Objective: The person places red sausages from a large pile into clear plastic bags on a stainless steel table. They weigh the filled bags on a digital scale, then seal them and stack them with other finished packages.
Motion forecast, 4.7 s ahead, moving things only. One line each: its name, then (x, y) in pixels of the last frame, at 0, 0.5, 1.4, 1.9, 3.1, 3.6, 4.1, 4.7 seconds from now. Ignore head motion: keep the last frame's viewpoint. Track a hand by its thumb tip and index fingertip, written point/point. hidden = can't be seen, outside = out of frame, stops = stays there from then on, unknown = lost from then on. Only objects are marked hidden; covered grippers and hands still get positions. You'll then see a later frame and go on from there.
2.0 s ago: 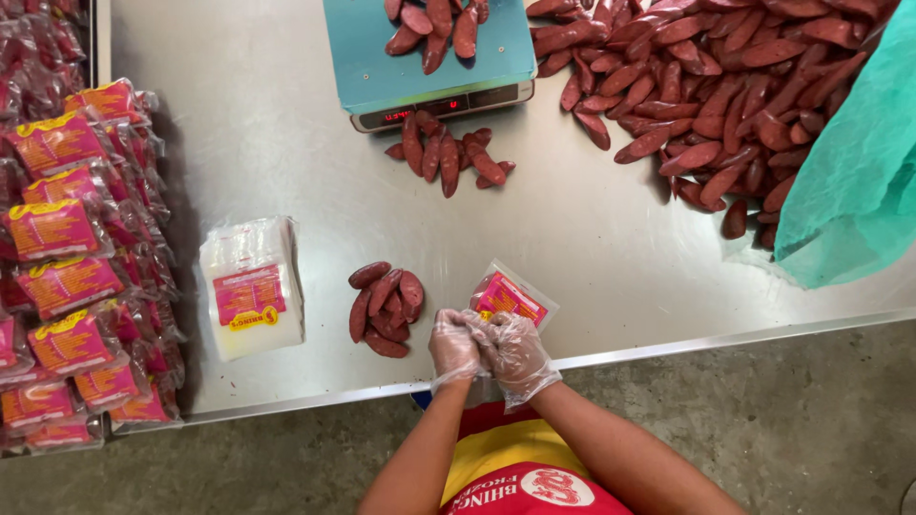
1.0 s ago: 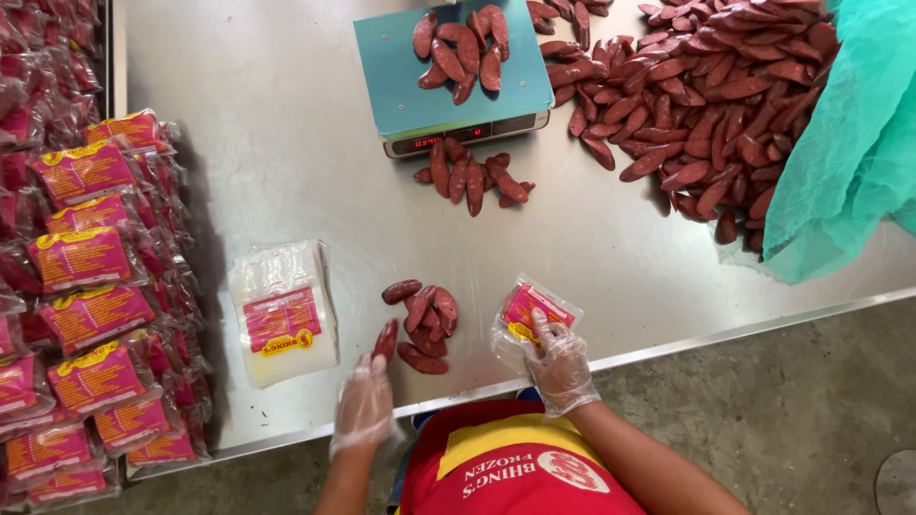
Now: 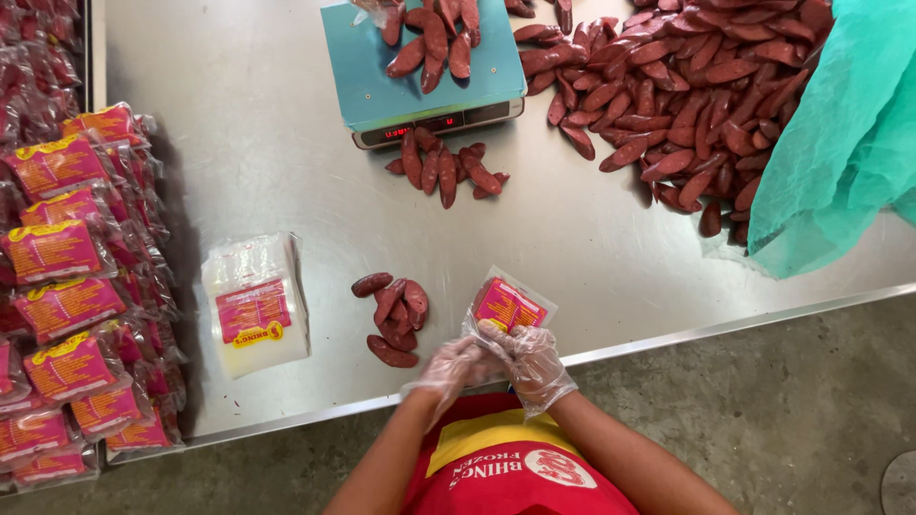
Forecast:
red sausage slice: (388, 300) (393, 295) (379, 325) (481, 361) hidden hidden hidden hidden
red sausage slice: (392, 352) (392, 352) (392, 352) (392, 352) (417, 354) (420, 341) (452, 365) hidden
left hand: (479, 347)/(485, 341) (399, 306)/(381, 298) (382, 348)/(387, 334) (477, 367)/(476, 348) (427, 374)/(402, 349) (408, 367)/(404, 345) (445, 384)/(446, 378) (493, 366)/(493, 363)
right hand: (493, 351)/(479, 326) (510, 349)/(492, 319) (511, 350)/(496, 310) (511, 352)/(499, 312) (516, 329)/(509, 320) (530, 336)/(520, 335) (530, 321)/(522, 323) (499, 339)/(475, 331)

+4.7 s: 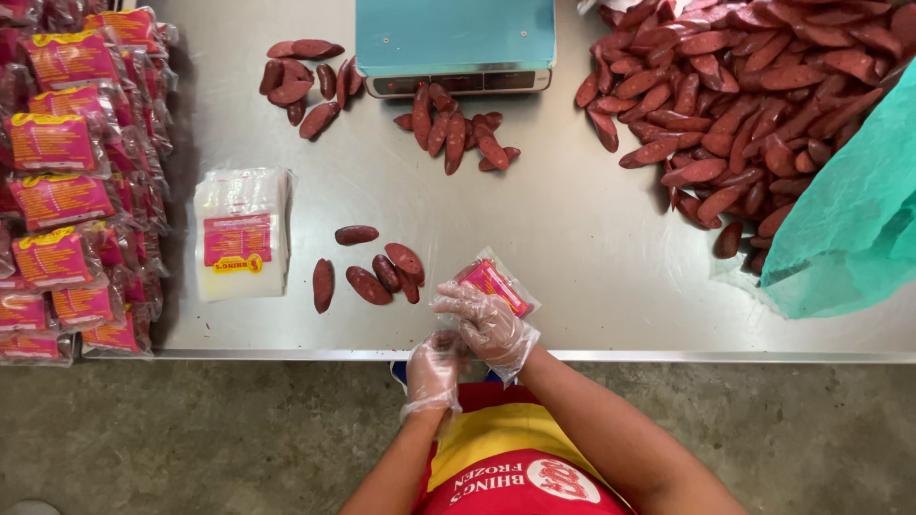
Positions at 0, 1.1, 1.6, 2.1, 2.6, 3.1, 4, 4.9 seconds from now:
clear plastic bag with pink and yellow label: (491, 289) (462, 306) (472, 290) (485, 283) (487, 285) (479, 291) (480, 285) (488, 283)
red sausage slice: (385, 272) (386, 276) (370, 254) hidden hidden hidden hidden hidden
red sausage slice: (408, 286) (408, 286) (408, 286) (408, 286) (408, 286) (409, 285) (441, 330) hidden
left hand: (459, 347)/(461, 343) (385, 292)/(378, 270) (355, 257)/(363, 240) (452, 312)/(446, 315) (392, 275)/(406, 272) (376, 281)/(415, 272) (428, 331)/(445, 316) (455, 304)/(468, 297)
right hand: (466, 321)/(441, 308) (476, 270)/(478, 254) (447, 315)/(460, 286) (454, 316)/(459, 293) (452, 319)/(463, 291) (453, 309)/(459, 285) (438, 322)/(443, 289) (452, 321)/(446, 290)

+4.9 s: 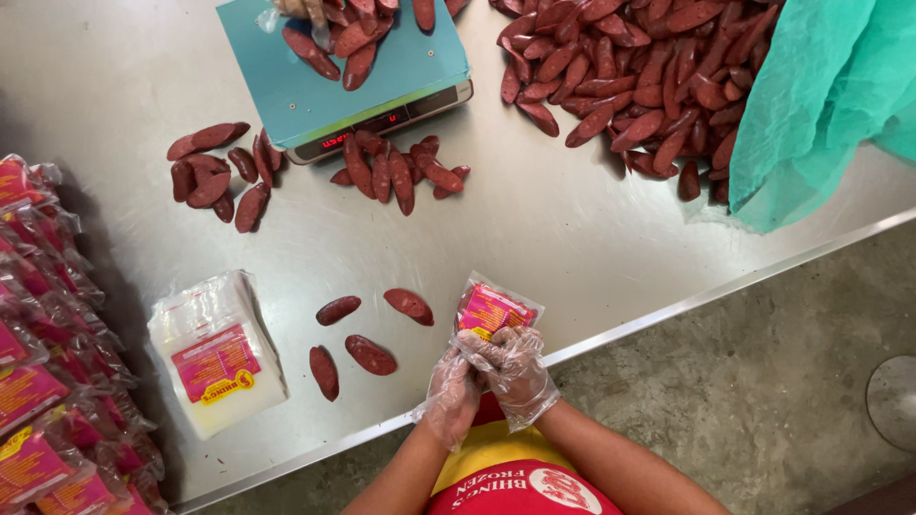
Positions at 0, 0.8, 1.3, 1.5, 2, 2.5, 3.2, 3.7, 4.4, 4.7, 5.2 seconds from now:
left hand: (470, 346)/(478, 333) (474, 338)/(483, 335) (471, 348)/(482, 346) (472, 350)/(484, 349) (481, 333)/(494, 334) (477, 338)/(489, 337) (481, 334)/(495, 336) (484, 330)/(496, 332) (481, 329)/(496, 329) (486, 333)/(493, 337) (475, 341)/(483, 335)

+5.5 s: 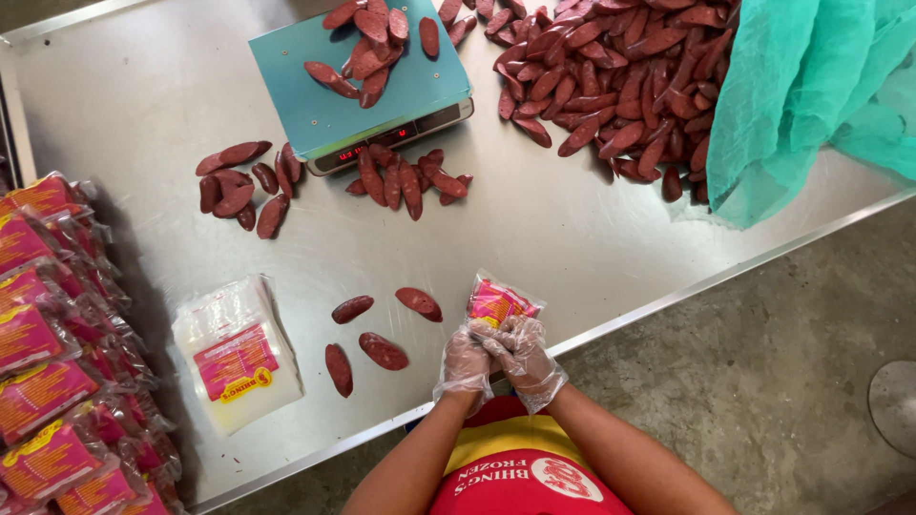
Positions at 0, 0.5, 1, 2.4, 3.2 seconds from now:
red sausage slice: hidden hidden (401, 370) (472, 351) hidden
left hand: (489, 337)/(493, 336) (465, 343)/(470, 338) (382, 371)/(394, 367) (459, 349)/(472, 332) (480, 354)/(485, 334)

